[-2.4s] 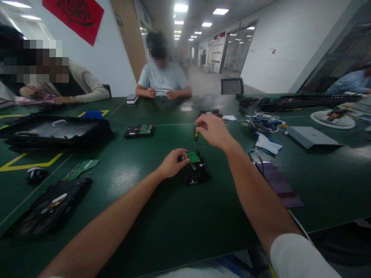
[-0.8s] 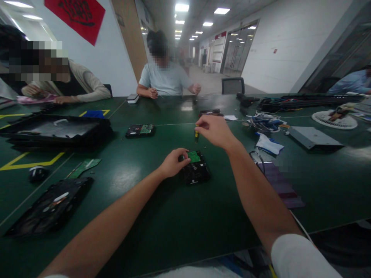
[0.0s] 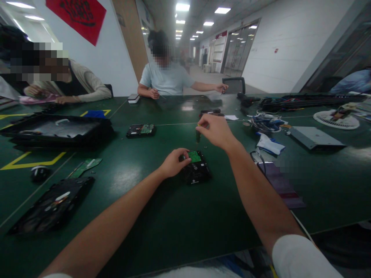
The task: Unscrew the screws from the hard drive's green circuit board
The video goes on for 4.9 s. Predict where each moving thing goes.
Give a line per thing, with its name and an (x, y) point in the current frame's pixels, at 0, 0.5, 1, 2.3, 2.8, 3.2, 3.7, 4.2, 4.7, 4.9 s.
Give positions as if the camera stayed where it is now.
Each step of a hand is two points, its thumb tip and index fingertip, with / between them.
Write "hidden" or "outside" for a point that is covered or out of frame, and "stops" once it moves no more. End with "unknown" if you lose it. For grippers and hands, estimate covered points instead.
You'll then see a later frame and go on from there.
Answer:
right hand: (198, 127)/(199, 127) (197, 127)/(201, 126) (195, 129)/(196, 133) (200, 139)/(201, 137) (201, 141)/(197, 138) (201, 142)/(196, 138) (202, 139)/(200, 137) (193, 135)/(195, 134) (197, 127)/(199, 132) (196, 125)/(194, 129)

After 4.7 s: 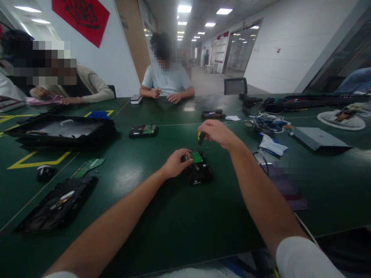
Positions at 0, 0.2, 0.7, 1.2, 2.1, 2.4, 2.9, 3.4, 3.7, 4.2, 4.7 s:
right hand: (199, 128)/(201, 132) (198, 126)/(197, 130) (198, 129)/(200, 130) (198, 127)/(200, 131) (198, 125)/(194, 128) (197, 127)/(201, 131) (196, 128)/(197, 131) (197, 126)/(194, 130) (199, 127)/(198, 130) stops

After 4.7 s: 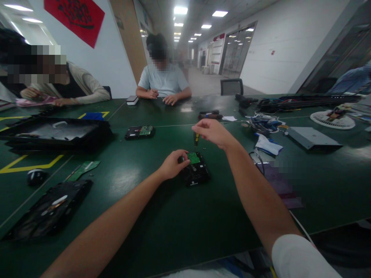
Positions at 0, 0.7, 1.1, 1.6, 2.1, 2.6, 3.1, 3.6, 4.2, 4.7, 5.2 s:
right hand: (193, 127)/(195, 130) (192, 126)/(193, 126) (196, 135)/(198, 126) (200, 142)/(203, 129) (199, 144)/(204, 130) (199, 145)/(204, 129) (200, 146)/(205, 128) (199, 145)/(206, 129) (197, 146)/(204, 129) (199, 146)/(206, 128) (201, 146)/(208, 128)

